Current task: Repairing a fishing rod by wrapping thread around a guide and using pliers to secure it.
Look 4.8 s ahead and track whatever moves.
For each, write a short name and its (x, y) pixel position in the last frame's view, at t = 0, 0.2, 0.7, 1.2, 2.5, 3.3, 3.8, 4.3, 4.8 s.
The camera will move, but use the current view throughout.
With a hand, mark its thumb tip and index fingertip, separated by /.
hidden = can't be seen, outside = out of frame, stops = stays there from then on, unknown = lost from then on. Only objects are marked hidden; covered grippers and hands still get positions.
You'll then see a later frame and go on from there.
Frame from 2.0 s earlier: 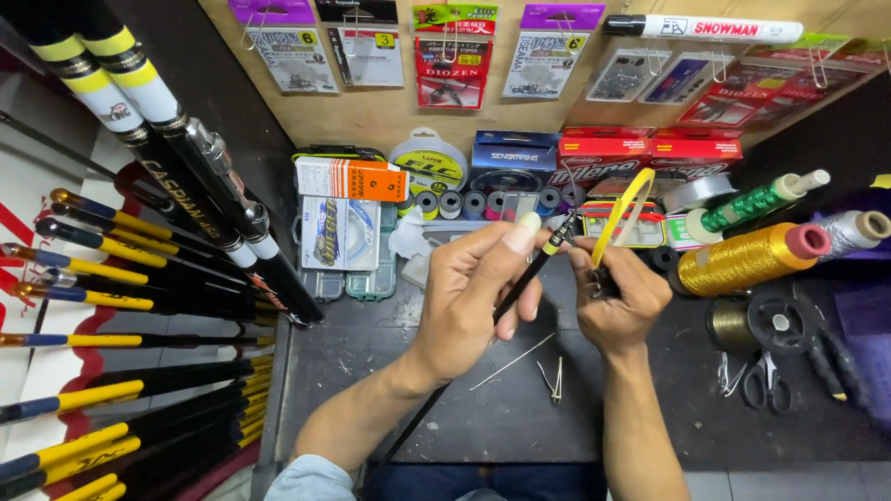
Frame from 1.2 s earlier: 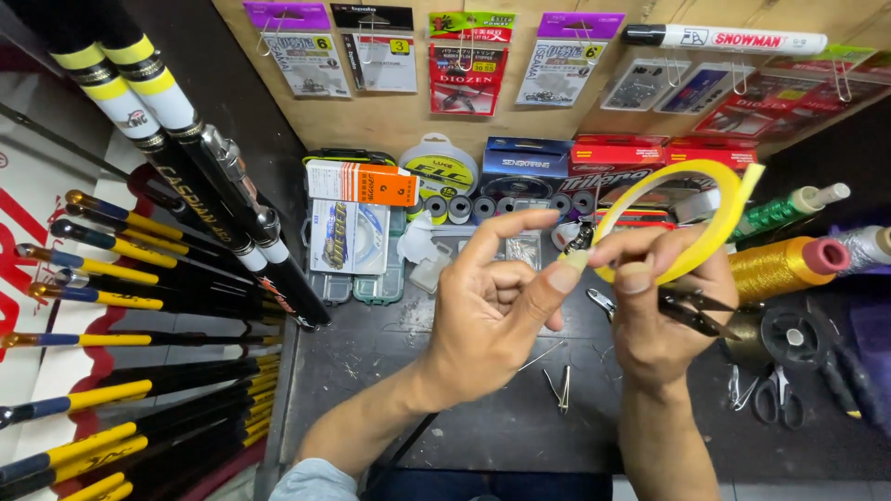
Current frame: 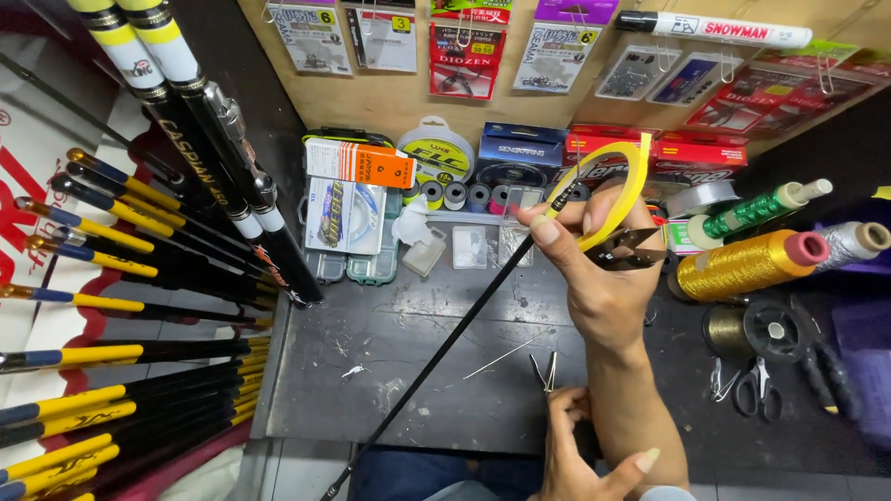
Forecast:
black telescopic fishing rod: (452, 337) (452, 339) (458, 338) (464, 338) (534, 342) (474, 384) (499, 354) (502, 335) (513, 337)
yellow tape roll: (596, 195) (595, 197) (604, 200) (610, 196) (716, 222) (587, 264) (595, 247) (614, 221) (630, 219)
black thread snips: (626, 250) (625, 254) (623, 258) (629, 255) (780, 293) (633, 345) (633, 330) (651, 295) (673, 294)
left hand: (648, 461)/(590, 396) (653, 456)/(586, 390) (653, 455)/(597, 406) (617, 482)/(602, 453) (388, 499)/(382, 471) (449, 436)/(433, 424) (524, 358)/(506, 318) (529, 329)/(526, 290) (548, 321)/(539, 262)
right hand: (539, 227)/(586, 233) (539, 226)/(586, 234) (543, 228)/(587, 235) (548, 227)/(595, 234) (664, 234)/(720, 256) (529, 333)/(586, 328) (537, 318)/(597, 317) (558, 285)/(613, 281) (573, 288)/(629, 281)

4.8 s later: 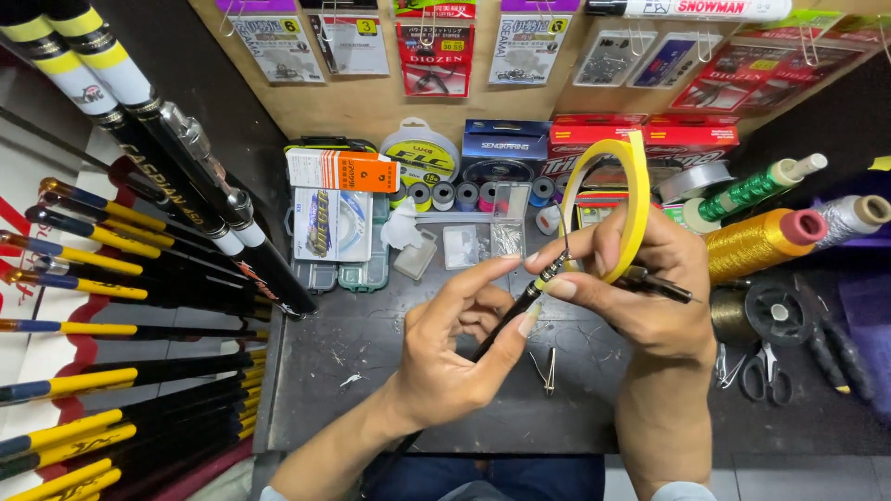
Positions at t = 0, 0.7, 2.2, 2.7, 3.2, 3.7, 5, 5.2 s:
black telescopic fishing rod: (493, 338) (522, 323) (489, 278) (486, 280) (486, 278) (481, 280) (478, 284) (478, 289)
yellow tape roll: (606, 209) (639, 199) (592, 256) (586, 250) (582, 249) (579, 246) (589, 209) (590, 209)
black thread snips: (654, 284) (689, 276) (662, 335) (650, 333) (649, 331) (642, 329) (632, 267) (632, 269)
left hand: (528, 320)/(514, 259) (563, 310)/(549, 242) (507, 220)/(522, 268) (509, 221)/(523, 265) (509, 221)/(523, 260) (518, 226)/(535, 248) (515, 213)/(546, 252) (523, 231)/(539, 242)
right hand: (553, 284)/(608, 273) (583, 272)/(636, 260) (599, 290)/(592, 251) (588, 284)/(584, 242) (588, 282)/(582, 239) (584, 280)/(579, 243) (573, 222)/(602, 259) (576, 221)/(603, 260)

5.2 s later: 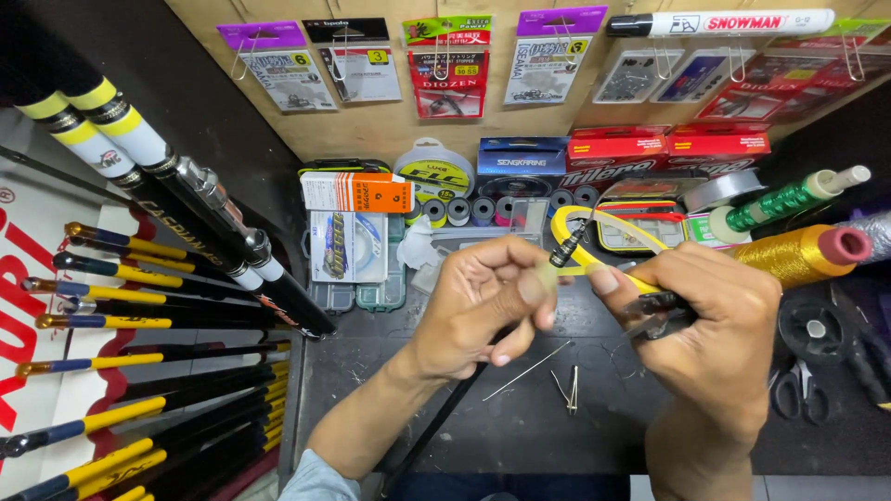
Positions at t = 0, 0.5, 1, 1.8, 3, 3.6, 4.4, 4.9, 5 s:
black telescopic fishing rod: (498, 340) (503, 354) (510, 360) (507, 362) (512, 310) (504, 309) (496, 305) (479, 333) (480, 341)
yellow tape roll: (614, 250) (618, 255) (616, 256) (596, 273) (597, 303) (601, 307) (577, 318) (596, 316) (605, 315)
black thread snips: (660, 316) (664, 327) (666, 336) (653, 341) (675, 260) (597, 249) (663, 267) (667, 366) (677, 364)
left hand: (544, 280)/(560, 288) (559, 293)/(587, 304) (573, 315)/(559, 305) (566, 297)/(581, 320) (568, 296)/(554, 278) (564, 295)/(551, 277) (555, 298)/(550, 283) (526, 303)/(541, 293) (528, 311)/(539, 294)
right hand: (600, 264)/(629, 303) (603, 276)/(623, 303) (608, 282)/(622, 307) (591, 294)/(608, 322) (646, 293)/(642, 235) (570, 277)/(624, 200) (612, 320)/(626, 232) (609, 364)/(607, 381) (616, 357)/(621, 380)

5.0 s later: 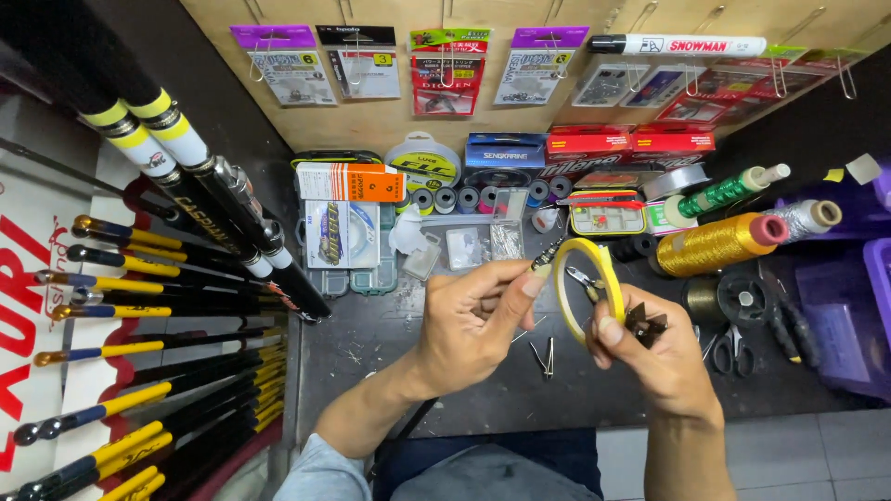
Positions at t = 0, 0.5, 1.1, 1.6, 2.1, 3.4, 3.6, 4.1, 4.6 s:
black telescopic fishing rod: (494, 313) (523, 353) (539, 421) (557, 442) (576, 422) (558, 400) (552, 397) (558, 402) (556, 392)
yellow tape roll: (589, 289) (606, 279) (636, 338) (730, 306) (788, 288) (657, 295) (647, 299) (645, 304) (671, 317)
black thread snips: (645, 326) (660, 322) (707, 392) (816, 390) hidden (725, 368) (718, 371) (726, 380) (760, 390)
left hand: (534, 288)/(540, 274) (510, 318)/(524, 237) (535, 377)/(550, 295) outside/(397, 473) outside (564, 392)/(567, 362) (577, 387)/(551, 340) (590, 399)/(557, 338) (586, 400)/(555, 350)
right hand: (599, 323)/(601, 341) (566, 319)/(603, 321) (574, 376)/(632, 377) (728, 328)/(767, 325) (815, 313)/(765, 270) (615, 353)/(669, 358) (608, 364)/(659, 362) (612, 374)/(668, 370) (723, 379)/(669, 377)

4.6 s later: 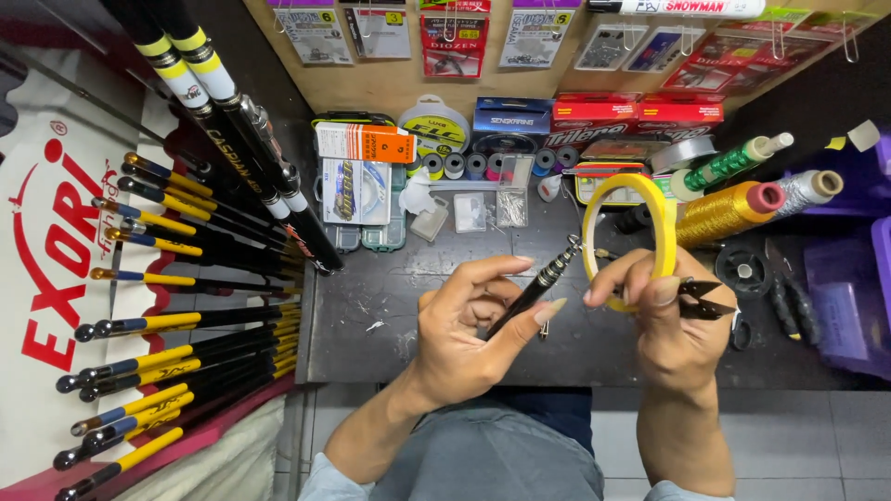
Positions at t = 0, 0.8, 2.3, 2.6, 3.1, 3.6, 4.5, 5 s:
black telescopic fishing rod: (522, 303) (502, 290) (520, 297) (522, 299) (522, 294) (524, 301) (521, 323) (520, 320)
yellow tape roll: (628, 239) (585, 275) (572, 293) (574, 295) (594, 286) (621, 277) (629, 270) (624, 270)
black thread snips: (699, 301) (661, 336) (616, 383) (616, 384) (641, 381) (653, 368) (655, 357) (657, 355)
left hand: (549, 311)/(523, 266) (522, 290)/(509, 261) (523, 296)/(528, 285) (530, 299)/(528, 285) (531, 298)/(526, 284) (537, 300)/(533, 286) (543, 326)/(531, 289) (537, 317)/(526, 291)
right hand: (663, 285)/(628, 298) (614, 301)/(611, 263) (577, 321)/(578, 290) (578, 321)/(578, 290) (602, 325)/(588, 311) (615, 306)/(627, 320) (613, 296)/(628, 322) (605, 292)/(630, 324)

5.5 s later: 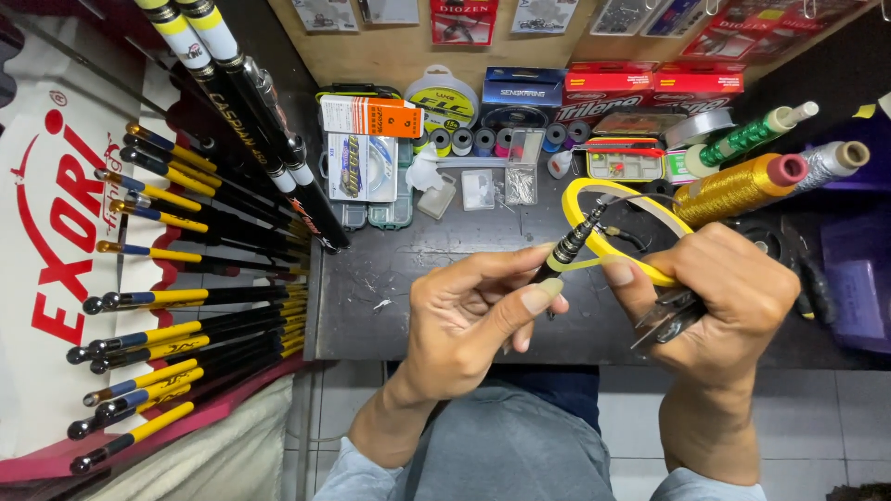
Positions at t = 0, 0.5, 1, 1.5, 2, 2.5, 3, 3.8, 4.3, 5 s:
black telescopic fishing rod: (540, 278) (541, 287) (544, 312) (540, 295) (524, 291) (521, 305) (522, 313) (509, 305) (503, 301) (445, 349)
yellow tape roll: (629, 231) (619, 234) (612, 243) (590, 253) (565, 263) (584, 317) (568, 308) (545, 296) (579, 254) (554, 203)
black thread snips: (667, 319) (662, 323) (661, 338) (639, 329) (615, 326) (642, 289) (571, 289) (603, 322) (630, 281) (607, 244)
left hand: (545, 298)/(551, 255) (557, 306)/(538, 285) (548, 304)/(579, 303) (568, 294)/(562, 316) (556, 286)/(547, 275) (558, 307)/(559, 293) (557, 313)/(558, 295) (546, 302)/(538, 284) (522, 301)/(500, 244) (373, 359)/(402, 340)
right hand: (615, 257)/(636, 285) (605, 262)/(625, 288) (601, 278)/(618, 299) (592, 282)/(613, 298) (573, 287)/(575, 302) (619, 338)/(623, 265) (558, 304)/(651, 300) (564, 329)/(560, 335) (572, 289)/(582, 294) (494, 265)/(546, 263)

